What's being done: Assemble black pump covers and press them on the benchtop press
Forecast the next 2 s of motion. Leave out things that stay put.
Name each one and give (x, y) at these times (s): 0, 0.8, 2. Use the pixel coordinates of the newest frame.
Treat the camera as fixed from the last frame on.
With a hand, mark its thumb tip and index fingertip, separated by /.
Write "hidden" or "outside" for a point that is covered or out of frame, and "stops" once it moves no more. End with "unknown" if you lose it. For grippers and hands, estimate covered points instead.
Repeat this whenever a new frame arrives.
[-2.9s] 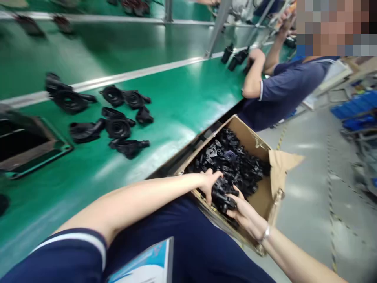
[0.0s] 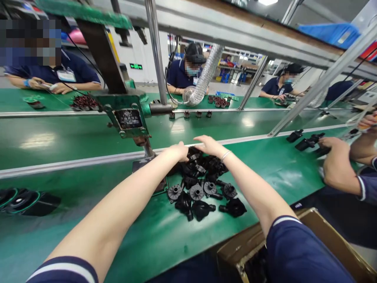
black pump cover with spout: (234, 208) (236, 209) (162, 240)
black pump body with green seal: (119, 208) (119, 208) (161, 231)
left hand: (191, 159)/(190, 151) (152, 228)/(148, 206) (152, 251)/(145, 222)
right hand: (196, 146)/(195, 140) (230, 210)/(238, 194) (172, 239)/(173, 228)

